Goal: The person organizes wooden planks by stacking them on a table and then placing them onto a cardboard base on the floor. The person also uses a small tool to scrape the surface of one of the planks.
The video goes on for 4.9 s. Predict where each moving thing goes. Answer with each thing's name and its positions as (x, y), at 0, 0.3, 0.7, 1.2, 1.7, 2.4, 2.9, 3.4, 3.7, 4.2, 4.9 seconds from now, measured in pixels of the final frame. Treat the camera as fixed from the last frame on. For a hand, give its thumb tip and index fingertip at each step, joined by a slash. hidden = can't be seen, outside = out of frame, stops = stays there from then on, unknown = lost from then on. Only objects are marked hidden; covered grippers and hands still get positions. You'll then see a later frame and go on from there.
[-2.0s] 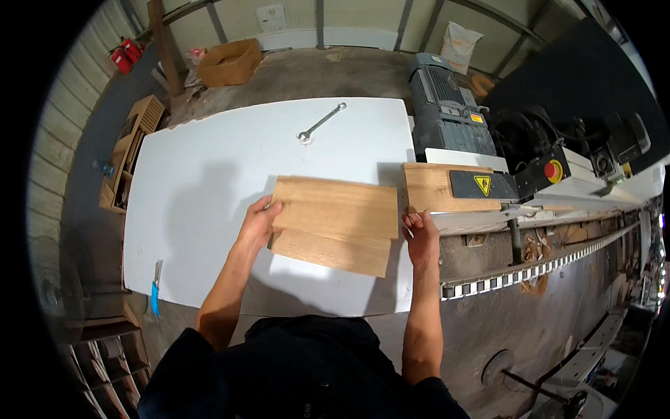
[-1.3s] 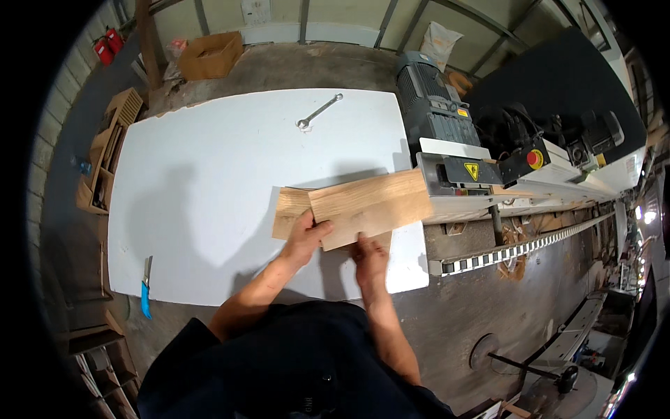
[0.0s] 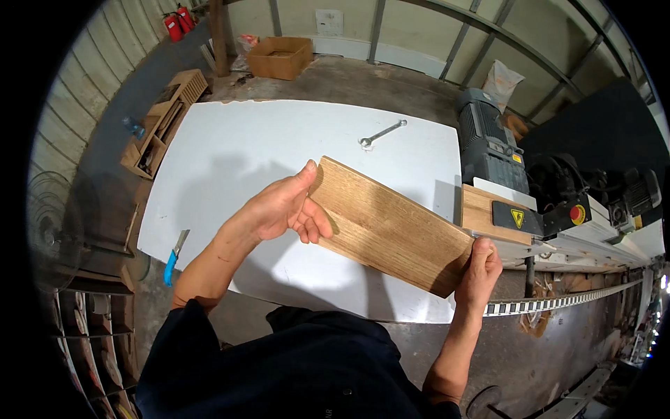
wooden plank: (389, 228) (383, 222) (373, 220) (385, 223) (381, 240) (375, 255) stops
wooden plank: (490, 215) (490, 215) (490, 215) (490, 215) (490, 215) (469, 223) (422, 233) (373, 225) (363, 219) (362, 213) (363, 211)
left hand: (308, 159)/(326, 188) (286, 153)/(317, 182) (245, 148)/(294, 184) (248, 144)/(291, 182) (327, 224)/(331, 205) (379, 233)/(392, 222) (361, 203)/(359, 208) (307, 175)/(322, 177) (280, 160)/(297, 164) (237, 161)/(263, 161) (233, 169)/(262, 174)
right hand: (484, 237)/(470, 252) (477, 227)/(464, 241) (477, 222)/(457, 228) (480, 230)/(458, 233) (431, 271)/(428, 267) (429, 238)/(425, 240) (484, 255)/(509, 249) (476, 233)/(480, 223) (481, 221)/(478, 209) (487, 226)/(479, 217) (481, 237)/(473, 229)

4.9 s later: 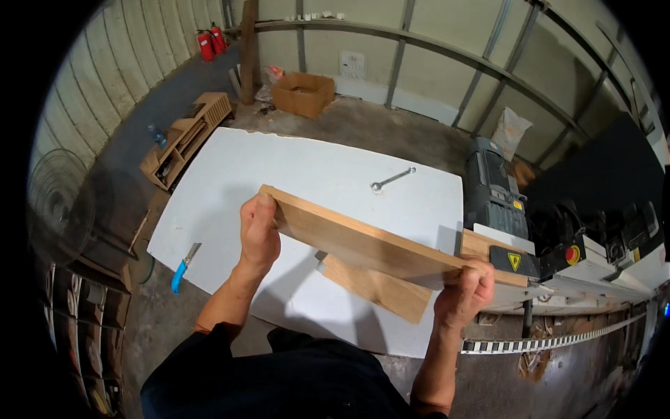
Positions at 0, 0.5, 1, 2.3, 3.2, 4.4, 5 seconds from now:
wooden plank: (366, 239) (386, 267) (383, 279) (373, 290) (373, 290) hidden hidden
wooden plank: (486, 255) (486, 255) (486, 255) (405, 234) (389, 263) (372, 281) hidden
stack of wooden planks: (377, 289) (377, 289) (377, 289) (377, 289) (377, 289) (377, 289) (375, 275)
left hand: (262, 197)/(285, 205) (330, 242)/(340, 236) (337, 262)/(345, 245) (334, 230)/(350, 215) (312, 251)/(320, 246) (327, 259)/(319, 246) (347, 255)/(345, 253)
right hand: (469, 272)/(463, 266) (428, 306)/(439, 293) (463, 271)/(453, 272) (473, 286)/(464, 296) (463, 303)/(459, 275) (451, 277)/(446, 278) (413, 287)/(417, 291)

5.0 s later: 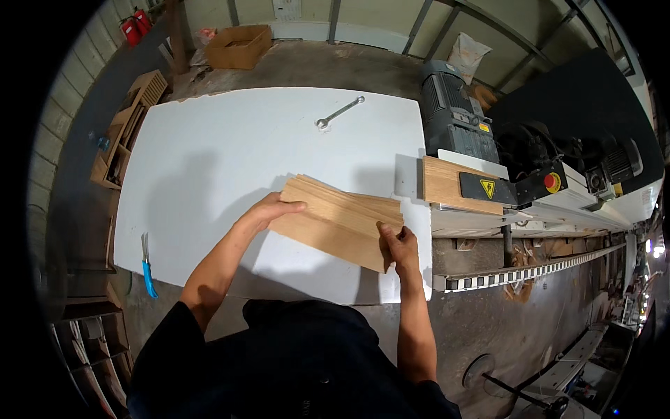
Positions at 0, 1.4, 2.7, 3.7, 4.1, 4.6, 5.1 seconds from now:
stack of wooden planks: (337, 222) (324, 237) (323, 249) (314, 276) (318, 272) (312, 257) (315, 253)
left hand: (303, 204)/(302, 201) (286, 253)/(269, 206) (269, 232)/(268, 232) (260, 302)/(255, 238) (273, 292)/(266, 240) (273, 276)/(260, 222) (272, 270)/(261, 216)
right hand: (383, 226)/(389, 230) (369, 269)/(394, 237) (392, 247)/(386, 245) (380, 261)/(375, 279) (390, 301)/(398, 266) (367, 293)/(395, 247) (367, 288)/(387, 250)

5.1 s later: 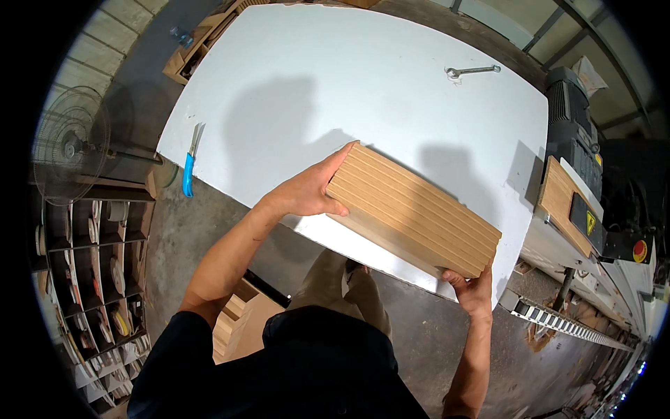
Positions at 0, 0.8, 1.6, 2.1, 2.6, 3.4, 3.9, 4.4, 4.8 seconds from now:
stack of wooden planks: (412, 212) (414, 209) (416, 210) (416, 209) (403, 216) (388, 247) (401, 223) (405, 216) (403, 223)
left hand: (343, 212)/(354, 144) (343, 209)/(360, 140) (343, 210)/(366, 137) (341, 211)/(359, 137) (339, 222)/(337, 154) (336, 252)/(327, 189) (341, 225)/(335, 162) (344, 219)/(334, 161) (339, 219)/(327, 166)
right hand: (442, 275)/(476, 240) (444, 272)/(477, 236) (444, 270)/(484, 227) (444, 267)/(481, 227) (439, 268)/(484, 224) (451, 282)/(475, 245) (441, 267)/(485, 230) (442, 267)/(474, 238) (444, 271)/(478, 237)

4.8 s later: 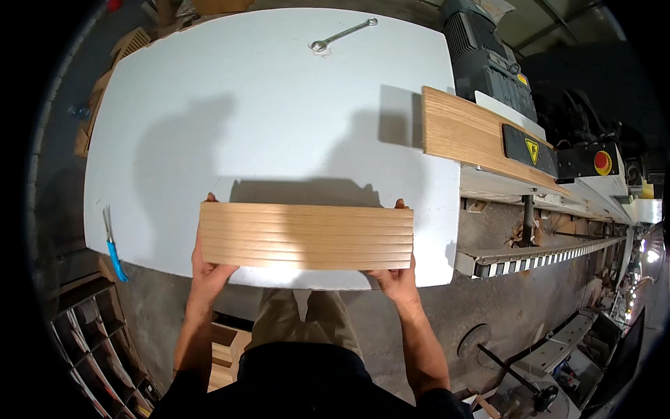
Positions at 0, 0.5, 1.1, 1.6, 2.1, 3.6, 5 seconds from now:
stack of wooden planks: (306, 236) (323, 268) (282, 415) (214, 383) (213, 362) (211, 365) (210, 340)
left hand: (241, 259)/(212, 207) (217, 260)/(212, 217) (281, 372)/(306, 354) (230, 369)/(243, 370) (224, 359)/(232, 358) (226, 358)/(233, 358) (265, 365)/(268, 359)
right hand: (369, 271)/(401, 213) (368, 301)/(393, 263) (261, 388)/(265, 377) (190, 358)/(191, 348) (188, 343)/(187, 334) (184, 340)/(185, 336) (184, 333)/(198, 323)

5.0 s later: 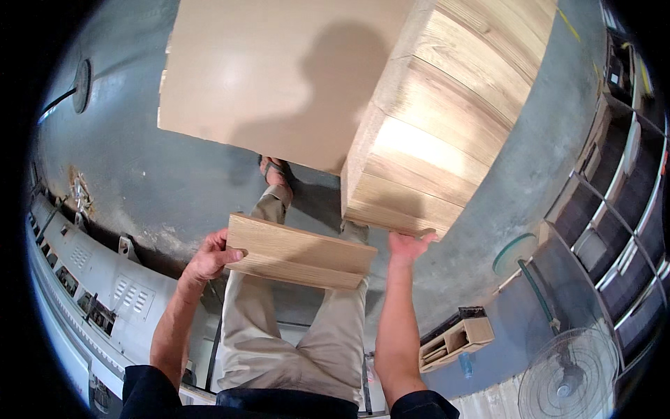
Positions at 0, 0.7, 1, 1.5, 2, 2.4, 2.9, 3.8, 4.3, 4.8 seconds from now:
stack of wooden planks: (400, 207) (384, 184) (384, 184) hidden hidden hidden hidden hidden hidden hidden
small bundle of wooden planks: (298, 252) (247, 85) outside outside outside outside outside hidden hidden hidden
left hand: (242, 256)/(247, 236) (183, 109)/(193, 91) (234, 3)/outside outside outside outside outside (191, 287)/(194, 279) (221, 387)/(222, 382) (191, 392)/(194, 388)
right hand: (440, 235)/(415, 214) (353, 138)/(350, 132) (391, 36)/(389, 38) outside outside outside (345, 24)/(364, 23) (149, 91)/(168, 79) (138, 309)/(140, 300) (141, 344)/(143, 339)

